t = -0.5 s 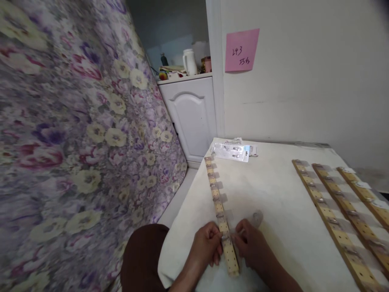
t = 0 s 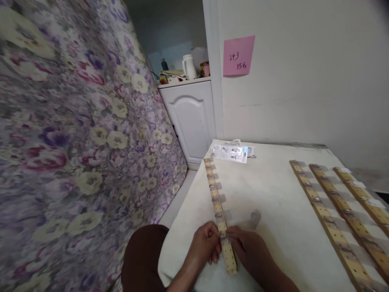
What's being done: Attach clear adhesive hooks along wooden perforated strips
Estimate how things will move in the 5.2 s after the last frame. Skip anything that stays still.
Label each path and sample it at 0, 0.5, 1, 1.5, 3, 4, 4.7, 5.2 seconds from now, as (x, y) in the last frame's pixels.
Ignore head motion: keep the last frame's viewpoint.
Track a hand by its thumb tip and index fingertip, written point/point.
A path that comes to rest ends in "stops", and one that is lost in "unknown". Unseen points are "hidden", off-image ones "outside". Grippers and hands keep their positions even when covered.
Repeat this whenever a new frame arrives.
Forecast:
clear adhesive hook: (255, 217) (255, 217) (254, 219) (256, 217) (232, 266) (241, 271) (234, 265) (231, 262)
left hand: (223, 231)/(218, 236) (224, 232)/(218, 237) (220, 228)/(217, 237) (215, 232)/(213, 239) (226, 267)/(235, 277) outside/(244, 290) (228, 263)/(229, 258) (230, 264)/(224, 260)
right hand: (233, 238)/(227, 239) (232, 237)/(226, 237) (263, 221)/(251, 208) (260, 221)/(258, 219) (236, 276)/(238, 266) (240, 265)/(236, 268) (239, 262)/(240, 262) (239, 255)/(238, 260)

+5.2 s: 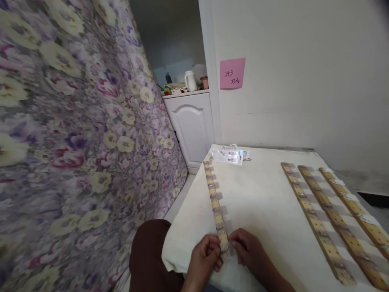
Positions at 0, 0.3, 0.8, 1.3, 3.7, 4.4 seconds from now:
perforated wooden strip with clear hooks: (216, 207) (216, 207) (216, 207) (216, 207) (216, 207) (212, 188)
clear adhesive hook: (226, 248) (225, 247) (225, 246) (224, 246) (294, 250) (294, 250)
left hand: (224, 247)/(219, 246) (223, 243)/(218, 245) (225, 242)/(216, 244) (225, 242)/(216, 241) (194, 192)/(196, 194) (191, 194)/(193, 195)

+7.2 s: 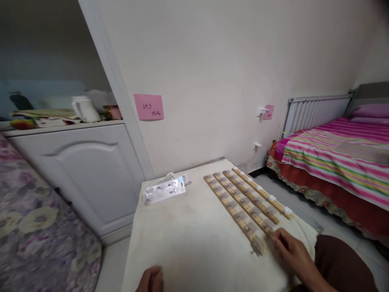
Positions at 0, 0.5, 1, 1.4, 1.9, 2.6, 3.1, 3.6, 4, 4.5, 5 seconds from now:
right hand: (273, 237)/(278, 246) (262, 240)/(262, 238) (265, 238)/(264, 240) (266, 238)/(265, 242) (267, 239)/(266, 244) (265, 241)/(268, 247) (265, 241)/(268, 247) (270, 238)/(270, 244) (269, 239)/(270, 245) (270, 238)/(270, 243) (271, 239)/(268, 239)

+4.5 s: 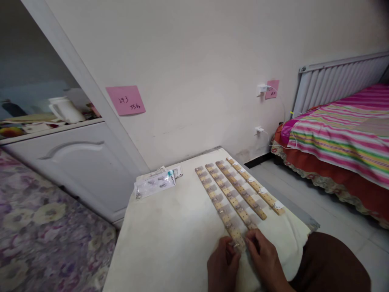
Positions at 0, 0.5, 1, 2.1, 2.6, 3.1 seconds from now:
right hand: (248, 239)/(248, 244) (248, 240)/(246, 239) (251, 238)/(248, 239) (252, 241)/(251, 245) (252, 241)/(249, 241) (249, 251)/(238, 242)

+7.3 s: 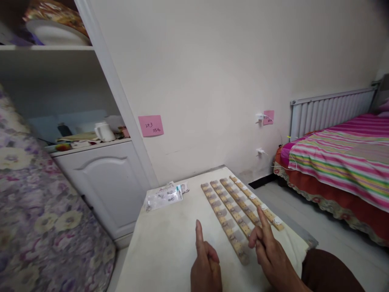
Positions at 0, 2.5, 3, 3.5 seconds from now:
perforated wooden strip with clear hooks: (224, 220) (224, 220) (216, 223) (205, 223)
clear adhesive hook: (244, 258) (244, 259) (228, 259) (206, 257)
left hand: (210, 257)/(195, 226) (241, 270)/(232, 246) (237, 267)/(219, 242) (212, 260)/(199, 242)

